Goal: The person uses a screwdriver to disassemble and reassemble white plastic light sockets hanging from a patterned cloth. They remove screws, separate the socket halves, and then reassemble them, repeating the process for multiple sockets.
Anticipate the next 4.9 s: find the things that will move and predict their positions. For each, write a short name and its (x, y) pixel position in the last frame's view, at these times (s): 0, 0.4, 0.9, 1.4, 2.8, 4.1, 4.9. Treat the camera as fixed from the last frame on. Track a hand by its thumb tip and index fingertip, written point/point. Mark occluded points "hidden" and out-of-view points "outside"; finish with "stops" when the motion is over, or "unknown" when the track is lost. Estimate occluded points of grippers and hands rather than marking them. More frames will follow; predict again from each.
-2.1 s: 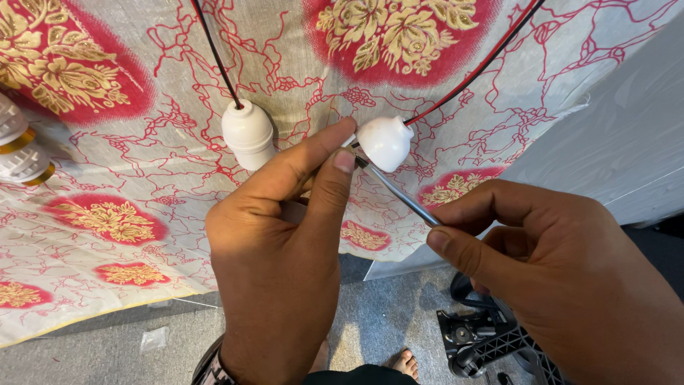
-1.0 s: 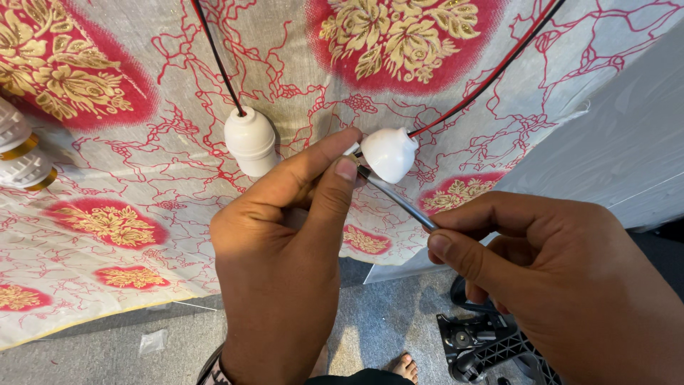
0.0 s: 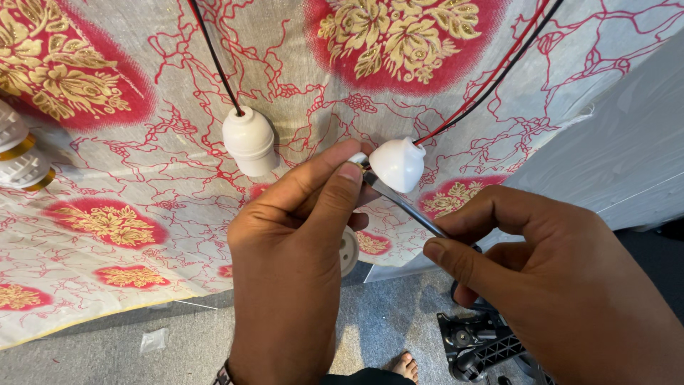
black-handled flathead screwdriver: (445, 238) (529, 236) (540, 215) (551, 214) (546, 220) (526, 233) (531, 255)
white domed socket cap: (398, 165) (417, 160) (440, 143) (450, 147) (444, 151) (410, 150) (378, 131)
white cylindrical socket body: (345, 252) (369, 257) (411, 266) (418, 273) (416, 275) (389, 232) (394, 193)
white terminal disc with brass contacts: (360, 164) (381, 172) (418, 167) (428, 174) (425, 180) hidden hidden
small brass screw: hidden (386, 189) hidden hidden (434, 187) (424, 204) (422, 226)
left hand: (351, 174)/(360, 150) (369, 174)/(378, 153) (408, 182)/(415, 162) (415, 180)/(425, 166) (407, 189)/(419, 176) (371, 169)/(402, 160) (356, 182)/(404, 198)
right hand: (439, 256)/(451, 248) (437, 221)/(434, 215) (436, 198)/(442, 186) (444, 201)/(450, 190) (442, 201)/(444, 187) (434, 218)/(435, 204) (435, 243)/(438, 221)

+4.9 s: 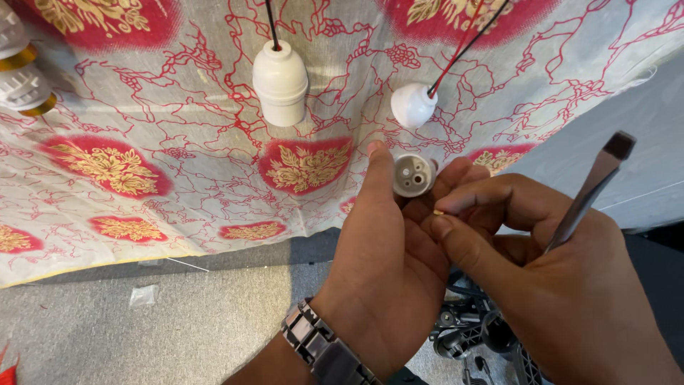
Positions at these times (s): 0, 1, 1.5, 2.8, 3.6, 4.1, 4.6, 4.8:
black-handled flathead screwdriver: (550, 248) (560, 204) (563, 189) (588, 286) outside outside hidden hidden
white cylindrical socket body: (413, 175) (452, 166) (458, 170) (487, 208) outside outside hidden hidden
small brass screw: (438, 212) hidden hidden (456, 250) hidden hidden hidden hidden
left hand: (374, 161)/(422, 182) (437, 125)/(477, 158) (424, 136)/(464, 152) (464, 150)/(520, 172) outside outside unknown
right hand: (451, 229)/(454, 208) (456, 194)/(483, 142) (460, 175)/(480, 158) (483, 251)/(499, 197) outside outside unknown

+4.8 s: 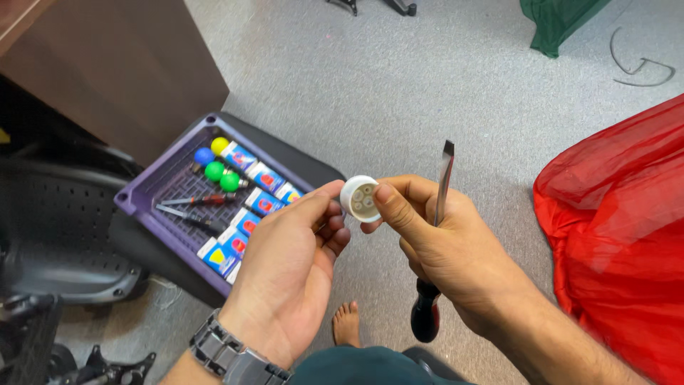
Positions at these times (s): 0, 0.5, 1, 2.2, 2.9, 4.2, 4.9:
black-handled flathead screwdriver: (437, 230) (516, 48) outside outside outside outside outside
left hand: (321, 192)/(338, 193) (425, 38)/(428, 48) outside outside outside/(236, 1) outside outside
right hand: (381, 187)/(365, 210) (473, 29)/(454, 50) outside outside outside outside outside

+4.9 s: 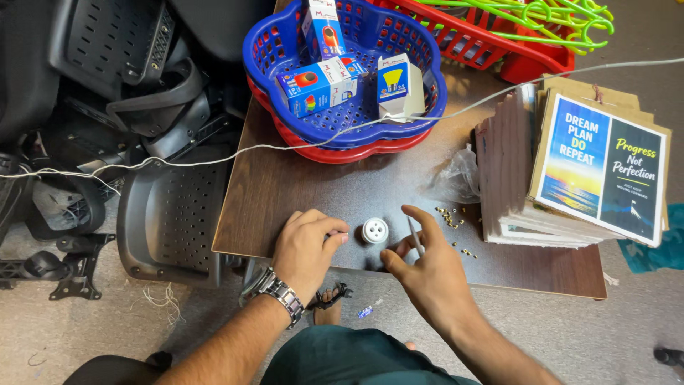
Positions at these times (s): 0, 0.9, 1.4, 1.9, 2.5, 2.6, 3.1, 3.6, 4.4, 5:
black-handled flathead screwdriver: (420, 253) (398, 334) outside outside outside outside hidden hidden hidden hidden
left hand: (343, 238)/(344, 230) (341, 343)/(344, 327) outside outside unknown
right hand: (381, 254)/(406, 206) (349, 360)/(362, 357) outside outside outside outside unknown

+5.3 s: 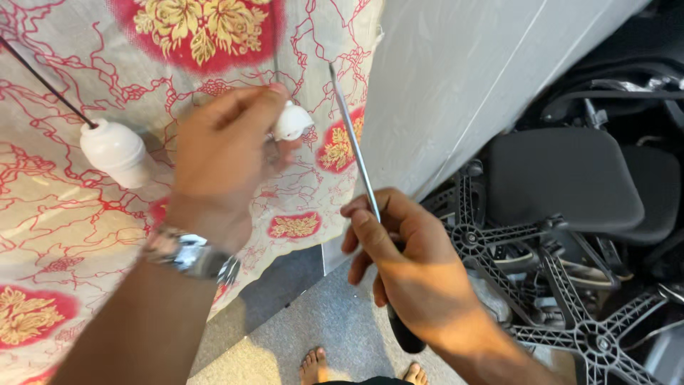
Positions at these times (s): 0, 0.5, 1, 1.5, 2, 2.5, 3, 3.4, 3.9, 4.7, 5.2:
black-handled flathead screwdriver: (377, 217) (341, 126) (345, 124) (336, 130) (336, 133) (325, 139) (307, 143) (305, 146) (298, 152) (289, 182) (334, 248)
white domed socket cap: (291, 121) (274, 104) (286, 112) (272, 98) (272, 94) (245, 94) (225, 97) (218, 103) (203, 107) (185, 105) (156, 86)
white terminal disc with brass contacts: hidden (278, 109) (281, 118) (283, 126) (286, 134) (277, 137) (250, 153) (254, 158) (245, 157) (228, 149) (200, 131)
left hand: (278, 96)/(286, 101) (233, 85)/(259, 95) (279, 110)/(276, 105) (273, 110)/(246, 84) (258, 102)/(249, 126) (259, 116)/(288, 114) (238, 123)/(262, 131) (236, 122)/(267, 137) (225, 125)/(253, 135) (212, 132)/(223, 129) (171, 115)/(185, 116)
right hand: (360, 215)/(345, 222) (287, 122)/(293, 134) (302, 125)/(308, 139) (302, 131)/(302, 145) (306, 130)/(304, 148) (299, 134)/(298, 157) (285, 138)/(283, 165) (274, 141)/(277, 161) (255, 147)/(256, 157) (280, 165)/(268, 170) (325, 215)/(287, 242)

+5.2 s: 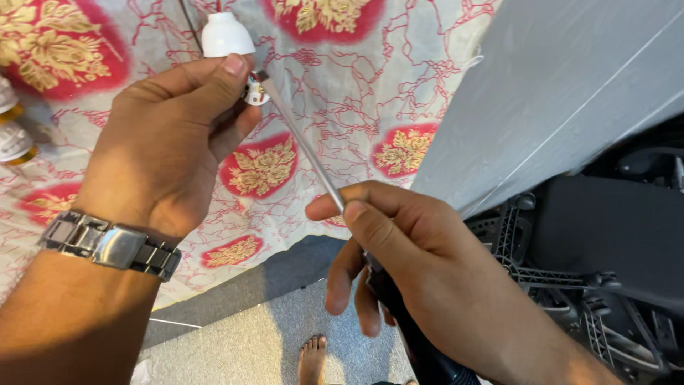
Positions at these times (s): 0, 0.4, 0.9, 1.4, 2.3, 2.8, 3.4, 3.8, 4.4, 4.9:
black-handled flathead screwdriver: (358, 235) (366, 258) (370, 254) stops
white domed socket cap: (227, 36) (227, 41) (232, 45) (233, 43) (236, 44) stops
left hand: (233, 67)/(246, 72) (235, 69)/(250, 81) (242, 74)/(255, 84) (244, 72)/(256, 80) (252, 78)/(259, 82) (256, 81)/(260, 84) (256, 80)/(260, 81) (256, 81)/(259, 80) stops
right hand: (358, 200)/(312, 218) (357, 222)/(318, 236) (358, 219)/(319, 228) (360, 218)/(328, 224) (359, 214)/(323, 223) (358, 209)/(327, 224) (357, 214)/(328, 222) (359, 210)/(329, 221) stops

